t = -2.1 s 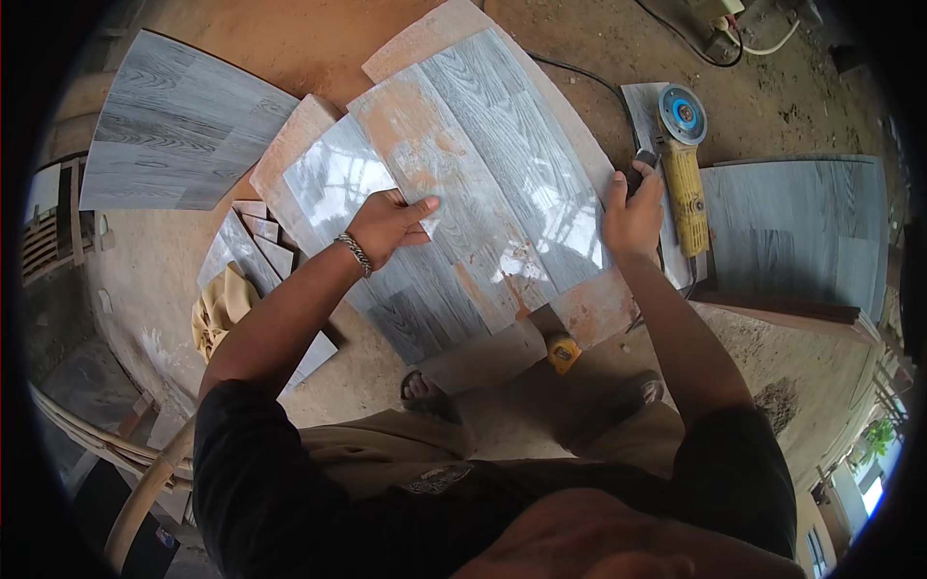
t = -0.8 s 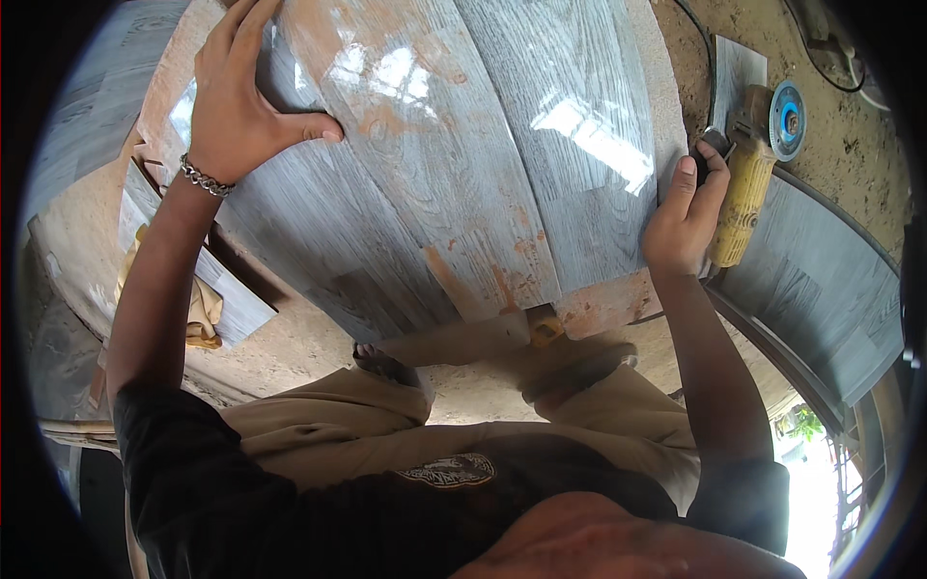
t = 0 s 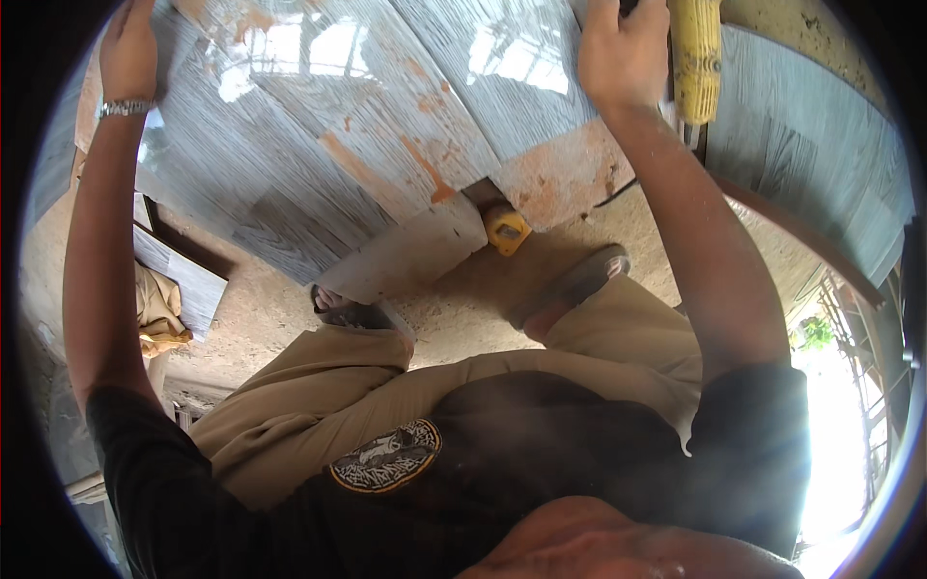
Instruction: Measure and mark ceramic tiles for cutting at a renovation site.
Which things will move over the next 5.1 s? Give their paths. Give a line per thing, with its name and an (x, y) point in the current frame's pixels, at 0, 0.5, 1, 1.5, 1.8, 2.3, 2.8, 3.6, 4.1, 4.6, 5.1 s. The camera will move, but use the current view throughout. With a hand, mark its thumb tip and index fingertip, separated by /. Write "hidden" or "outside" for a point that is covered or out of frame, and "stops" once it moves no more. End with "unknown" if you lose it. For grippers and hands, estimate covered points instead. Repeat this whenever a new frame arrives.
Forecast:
orange-stained grey tile strip: (310, 57) (308, 61) (297, 39) (289, 45) (302, 45) (333, 61) (331, 53) (334, 61) (336, 54) (349, 45) (343, 48)
small black block: (627, 6) (563, 46) (486, 109) (455, 150) (381, 272) (395, 247) stops
right hand: outside outside (455, 185)/(487, 127) (427, 229)/(450, 179) (403, 306)/(390, 291) (429, 211)/(460, 168) (429, 178)/(439, 168) (419, 194)/(429, 187) (452, 183)/(456, 173) stops

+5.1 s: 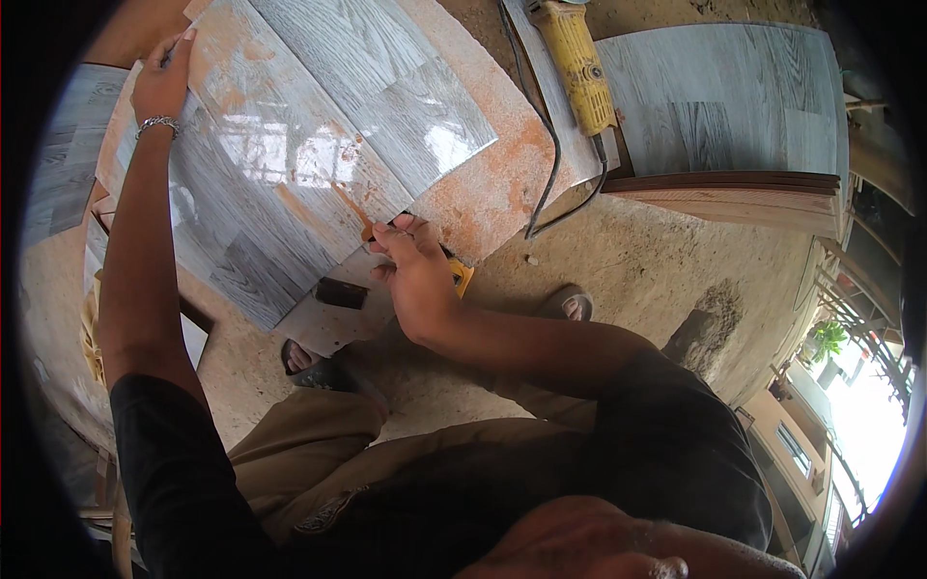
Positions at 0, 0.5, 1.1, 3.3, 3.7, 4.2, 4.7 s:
orange-stained grey tile strip: (297, 127) (300, 122) (293, 117) (290, 102) (271, 128) stops
yellow tape measure: (459, 275) (459, 275) (459, 275) (459, 275) (427, 301) (387, 335) (348, 367)
left hand: (193, 33)/(182, 36) (195, 32)/(183, 35) (200, 33)/(191, 40) (161, 55)/(154, 33) (155, 241)/(161, 214) (328, 352)/(345, 352) (338, 359)/(359, 351)
right hand: (380, 226)/(390, 224) (385, 224)/(393, 223) (423, 221)/(425, 199) (406, 216)/(398, 159) (437, 314)/(429, 293) (461, 284)/(451, 272) (342, 384)/(361, 341)

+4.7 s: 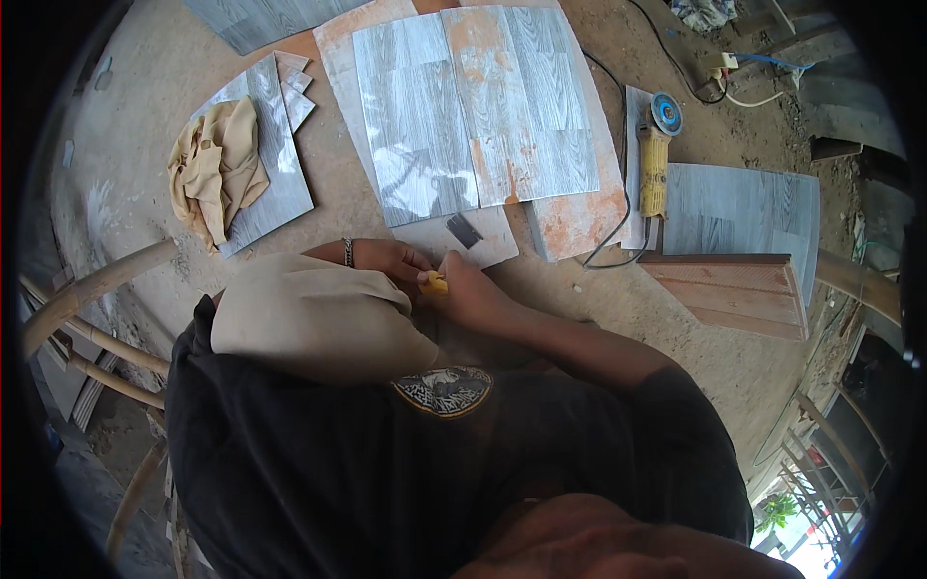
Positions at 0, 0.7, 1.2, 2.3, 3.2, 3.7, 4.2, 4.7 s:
yellow tape measure: (435, 284) (513, 200) (578, 183) (608, 181) (610, 182) (604, 176) (579, 21) (570, 13)
thin dark marking pen: hidden (578, 188) (610, 154) hidden (652, 164) hidden hidden hidden
left hand: (423, 279)/(434, 287) (369, 211)/(365, 209) (385, 215)/(377, 211) (375, 218)/(368, 210) (389, 213)/(384, 208) (382, 211)/(375, 206) (347, 33)/(344, 32) (346, 40)/(345, 40)
right hand: (421, 295)/(449, 274) (512, 213)/(520, 193) (572, 188)/(572, 174) (599, 183)/(599, 172) (604, 184)/(607, 176) (602, 178)/(604, 172) (581, 25)/(582, 19) (569, 17)/(569, 13)

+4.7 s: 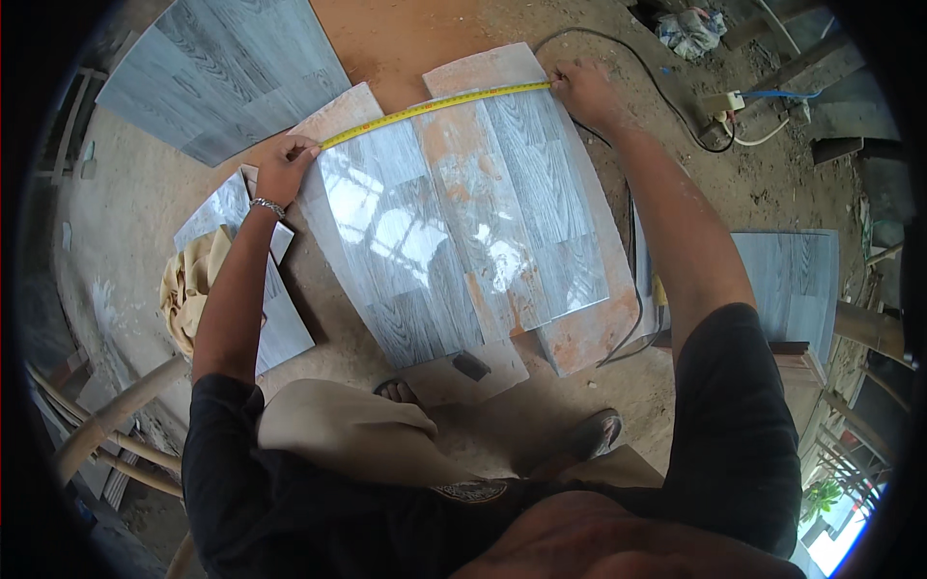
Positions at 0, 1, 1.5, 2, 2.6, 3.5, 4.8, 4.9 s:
yellow tape measure: (559, 84) (551, 87) (530, 242) (449, 376) (564, 297) (608, 276) (612, 247) (614, 247)
thin dark marking pen: hidden hidden (593, 219) (584, 240) (572, 263) hidden hidden hidden
left hand: (316, 148)/(315, 147) (315, 155)/(313, 154) (329, 210)/(330, 203) (367, 328)/(363, 322) (387, 348)/(380, 341) (381, 341)/(375, 337) (356, 307)/(354, 303) (357, 306)/(354, 302)
right hand: (558, 83)/(557, 77) (552, 85)/(551, 81) (517, 260)/(534, 203) (437, 373)/(445, 355) (567, 329)/(557, 299) (608, 292)/(606, 270) (609, 264)/(608, 242) (609, 262)/(609, 240)

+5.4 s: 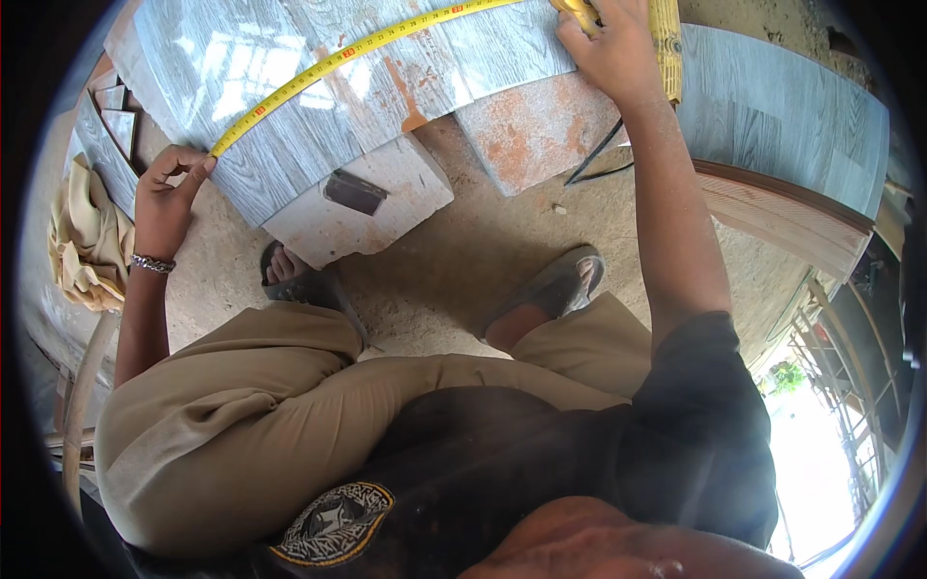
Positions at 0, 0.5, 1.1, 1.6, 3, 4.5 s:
small black block: (355, 193) (355, 193) (351, 200) (422, 142) outside hidden
yellow tape measure: (578, 13) (247, 220) (208, 249) (208, 249) hidden hidden
left hand: (208, 165)/(204, 164) (185, 188)/(243, 173) (163, 225)/(147, 170) unknown
right hand: (570, 20)/outside (231, 291)/(230, 206) (375, 195)/(387, 186) (429, 155)/(436, 151) outside outside

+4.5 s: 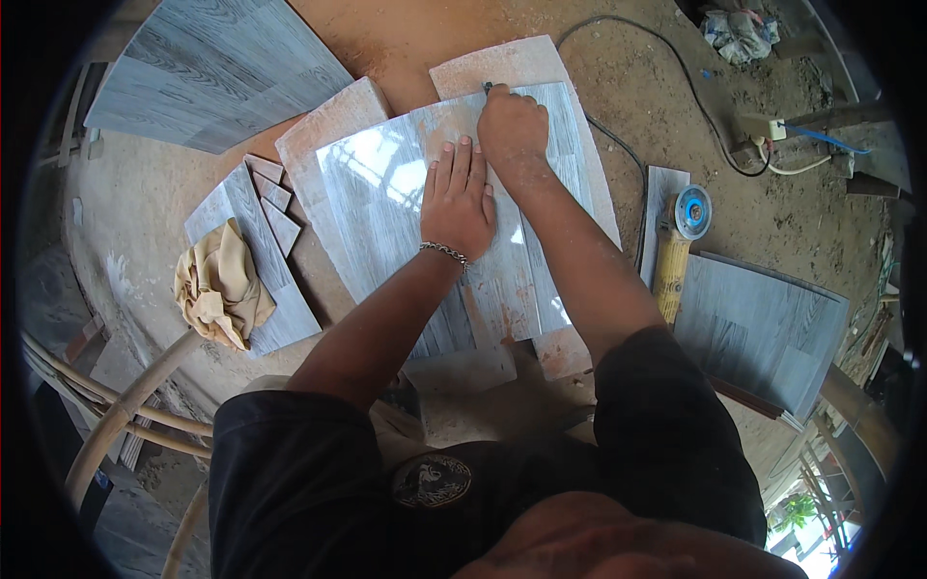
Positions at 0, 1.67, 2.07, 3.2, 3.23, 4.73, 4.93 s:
small black block: (491, 90) (542, 331) (561, 291) hidden hidden (605, 299) (591, 297)
left hand: (484, 189)/(478, 148) (475, 172)/(470, 135) (479, 171)/(474, 134) (492, 176)/(486, 139) (491, 175)/(485, 138) (484, 160)/(472, 121) (484, 139)/(458, 98)
right hand: (491, 109)/(498, 110) (547, 336)/(547, 332) (563, 283)/(561, 282) (496, 92)/(501, 94) (501, 103)/(507, 103) (598, 294)/(603, 293) (582, 291)/(593, 286)

